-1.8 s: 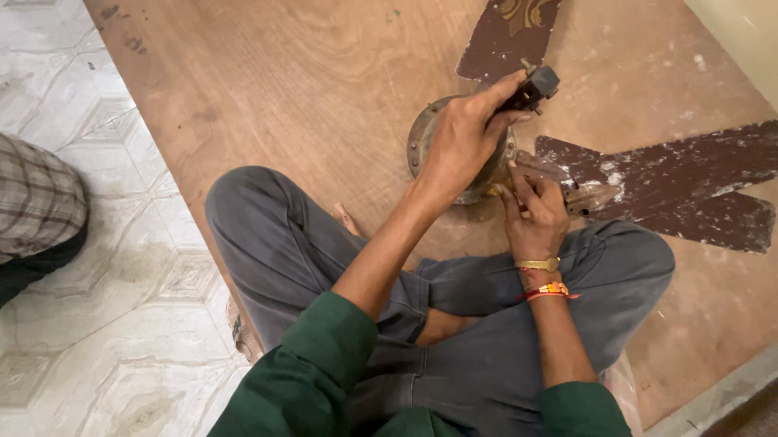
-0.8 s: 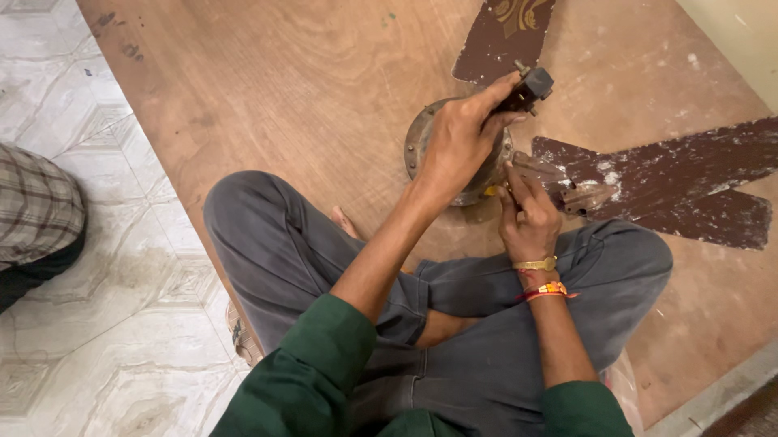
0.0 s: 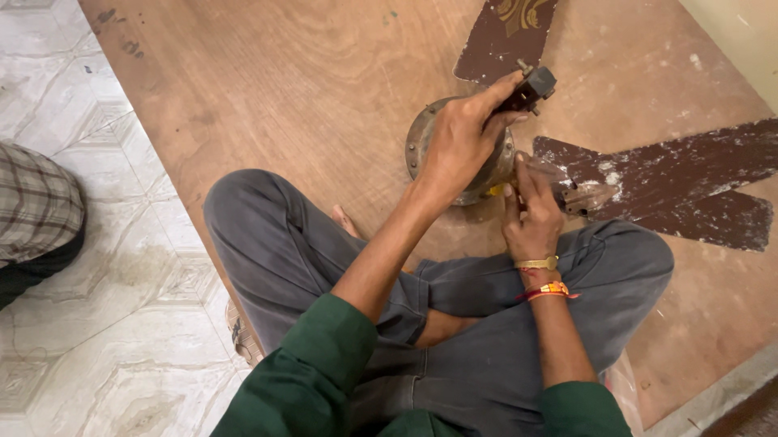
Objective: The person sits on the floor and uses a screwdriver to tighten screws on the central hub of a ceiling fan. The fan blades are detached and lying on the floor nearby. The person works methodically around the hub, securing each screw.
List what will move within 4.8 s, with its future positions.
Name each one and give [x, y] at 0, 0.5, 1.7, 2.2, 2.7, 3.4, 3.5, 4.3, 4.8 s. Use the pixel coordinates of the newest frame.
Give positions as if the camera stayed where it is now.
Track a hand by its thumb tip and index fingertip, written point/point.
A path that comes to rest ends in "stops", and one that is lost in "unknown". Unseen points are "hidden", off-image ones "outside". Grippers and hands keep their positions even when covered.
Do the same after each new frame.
ceiling fan motor with downrod and attached blade: [457, 148] [456, 149] [455, 149] [456, 148] [475, 156] [484, 168] [480, 169] [465, 155] [469, 144]
yellow screwdriver: [496, 191] [492, 192] [492, 191] [494, 190] [545, 195] [495, 213] [486, 218] [550, 158] [537, 158]
left hand: [509, 114]/[517, 71] [510, 116]/[518, 72] [516, 117]/[518, 75] [508, 115]/[519, 70] [503, 113]/[499, 72] [503, 124]/[524, 77] [518, 141]/[525, 101] [505, 117]/[521, 73] [506, 119]/[520, 69]
right hand: [506, 186]/[518, 152] [496, 189]/[506, 165] [501, 190]/[509, 165] [507, 185]/[516, 171] [576, 182]/[580, 172] [486, 216]/[490, 221] [476, 223]/[481, 231] [574, 151]/[580, 136] [557, 152]/[561, 137]

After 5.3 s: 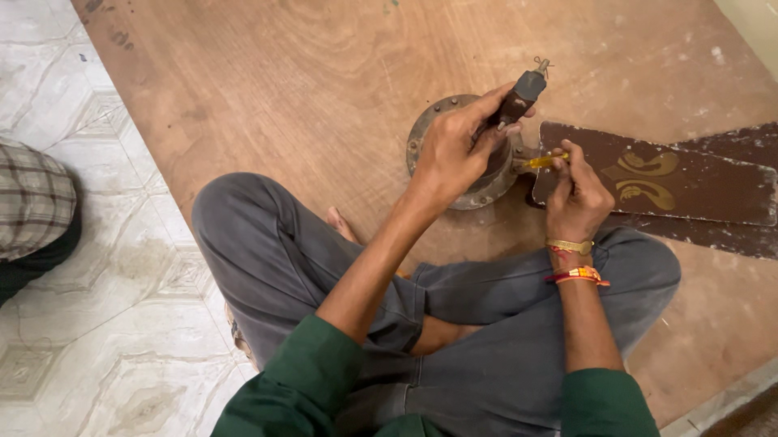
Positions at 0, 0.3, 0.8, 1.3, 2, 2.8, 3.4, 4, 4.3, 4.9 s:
ceiling fan motor with downrod and attached blade: [463, 151] [464, 150] [466, 150] [464, 151] [463, 154] [461, 153] [460, 156] [451, 157] stops
yellow screwdriver: [541, 161] [541, 161] [535, 163] [530, 165] [526, 164] [533, 164] [529, 164] [523, 166] [532, 151] [531, 149]
left hand: [514, 126]/[519, 77] [511, 127]/[519, 75] [509, 126]/[518, 75] [509, 126]/[520, 75] [505, 129]/[517, 83] [503, 131]/[520, 80] [502, 132]/[516, 81] [499, 130]/[508, 81] [498, 129]/[508, 74] [508, 128]/[517, 77]
right hand: [569, 158]/[570, 139] [569, 161]/[568, 139] [561, 171]/[555, 144] [545, 157]/[549, 148] [542, 159]/[540, 143] [547, 154]/[549, 148] [541, 162]/[541, 149] [518, 167]/[550, 160] [536, 152]/[550, 148] [540, 141]/[557, 141]

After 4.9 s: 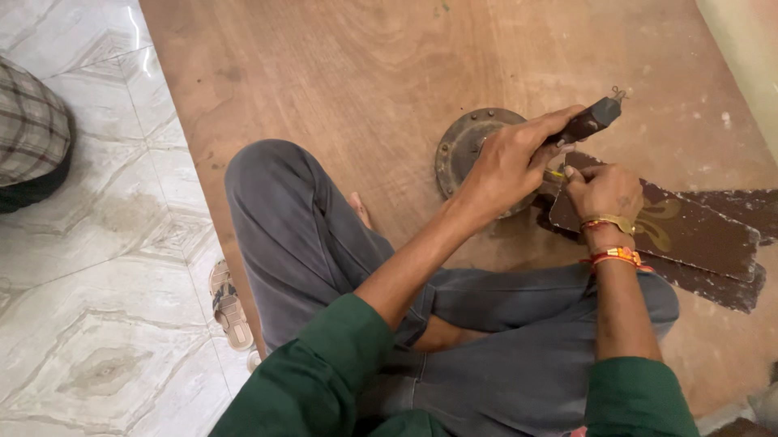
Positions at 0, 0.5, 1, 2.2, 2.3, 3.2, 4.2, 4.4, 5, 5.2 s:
yellow screwdriver: [556, 175] [555, 176] [555, 177] [554, 180] [553, 180] [553, 179] [559, 171] [558, 171] [558, 172] [570, 169]
right hand: [567, 169]/[581, 173] [551, 173]/[572, 171] [565, 178]/[554, 172] [559, 172]/[564, 166] [561, 175]/[557, 170] [561, 178]/[557, 170] [552, 184]/[552, 166] [553, 184]/[565, 162] [558, 168]/[570, 153] [564, 165]/[594, 153]

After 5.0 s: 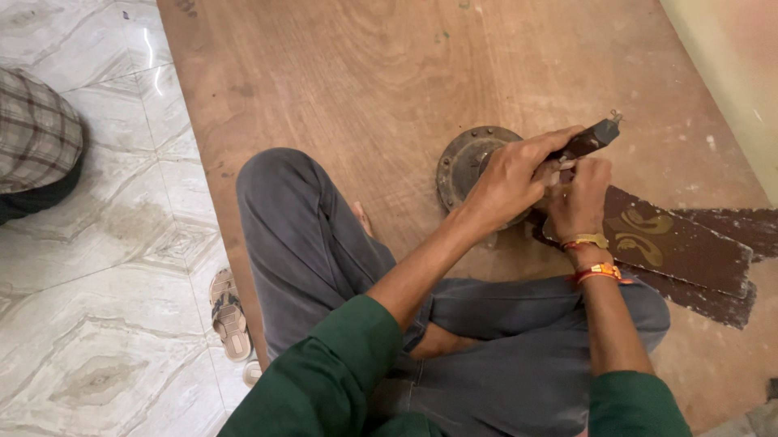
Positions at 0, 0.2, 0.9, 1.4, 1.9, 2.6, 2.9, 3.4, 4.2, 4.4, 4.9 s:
ceiling fan motor with downrod and attached blade: [492, 176] [495, 176] [507, 175] stops
yellow screwdriver: [559, 185] [571, 182] [582, 196] [563, 202] [555, 200] stops
right hand: [559, 180]/[570, 166] [564, 178]/[594, 167] [599, 203]/[615, 182] [583, 203]/[588, 190] [562, 202]/[570, 192] [559, 200]/[577, 179] [557, 198]/[571, 183] [565, 195]/[573, 185] [561, 196]/[570, 188] [573, 198]/[586, 186] [570, 199]/[587, 184]

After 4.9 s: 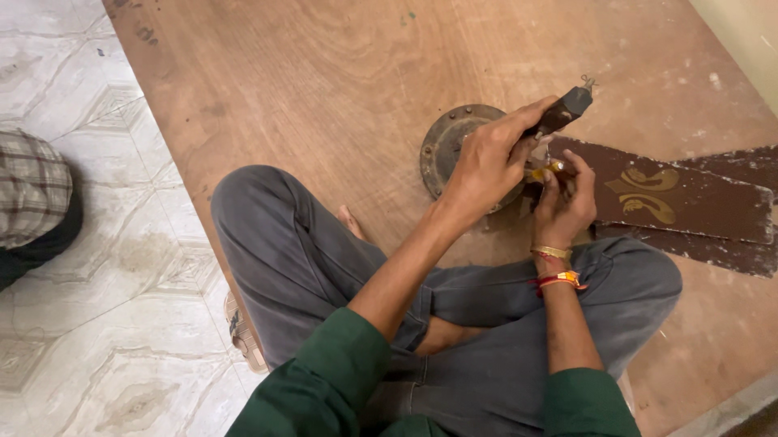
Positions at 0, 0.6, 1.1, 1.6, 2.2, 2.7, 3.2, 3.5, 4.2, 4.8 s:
yellow screwdriver: [539, 174] [542, 174] [538, 174] [543, 171] [547, 178] [534, 178] [538, 180] [535, 179] [522, 185] [529, 191]
right hand: [552, 171]/[566, 154] [557, 172]/[562, 159] [549, 173]/[558, 155] [556, 170]/[567, 146] [529, 178]/[555, 176] [522, 181]/[539, 183] [525, 180]/[540, 183] [523, 184]/[534, 180] [527, 189]/[525, 175] [531, 196]/[523, 179]

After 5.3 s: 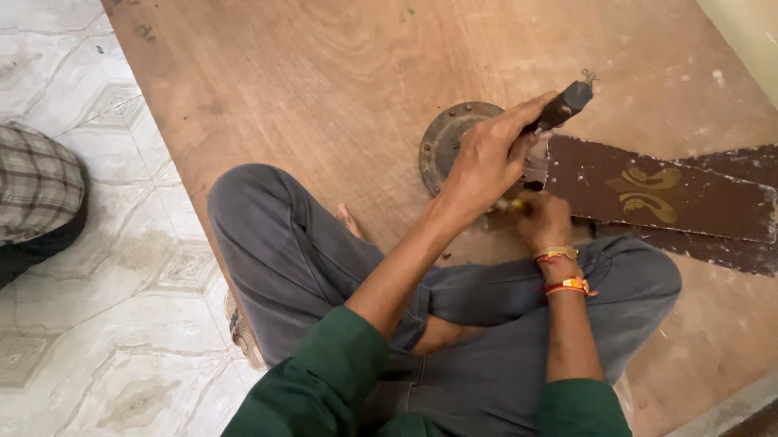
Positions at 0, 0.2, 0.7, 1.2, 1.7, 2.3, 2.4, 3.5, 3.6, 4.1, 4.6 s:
yellow screwdriver: [517, 204] [545, 172] [531, 163] [531, 166] [530, 166] [530, 166] [527, 168] [585, 170] [594, 189] [490, 223] [466, 231]
left hand: [526, 139]/[550, 91] [525, 141]/[552, 93] [529, 137]/[555, 90] [532, 140]/[558, 89] [529, 139]/[552, 93] [524, 139]/[549, 91] [525, 140]/[550, 91] [536, 137]/[549, 92] [540, 133]/[550, 90] [509, 157]/[497, 106] [447, 216]/[454, 199]
right hand: [504, 206]/[512, 200] [542, 175]/[544, 161] [533, 168]/[531, 157] [533, 172]/[531, 155] [538, 175]/[528, 153] [537, 175]/[529, 153] [534, 177]/[526, 155] [575, 152]/[574, 150] [584, 170]/[581, 169] [490, 205]/[484, 201] [461, 218]/[456, 220]

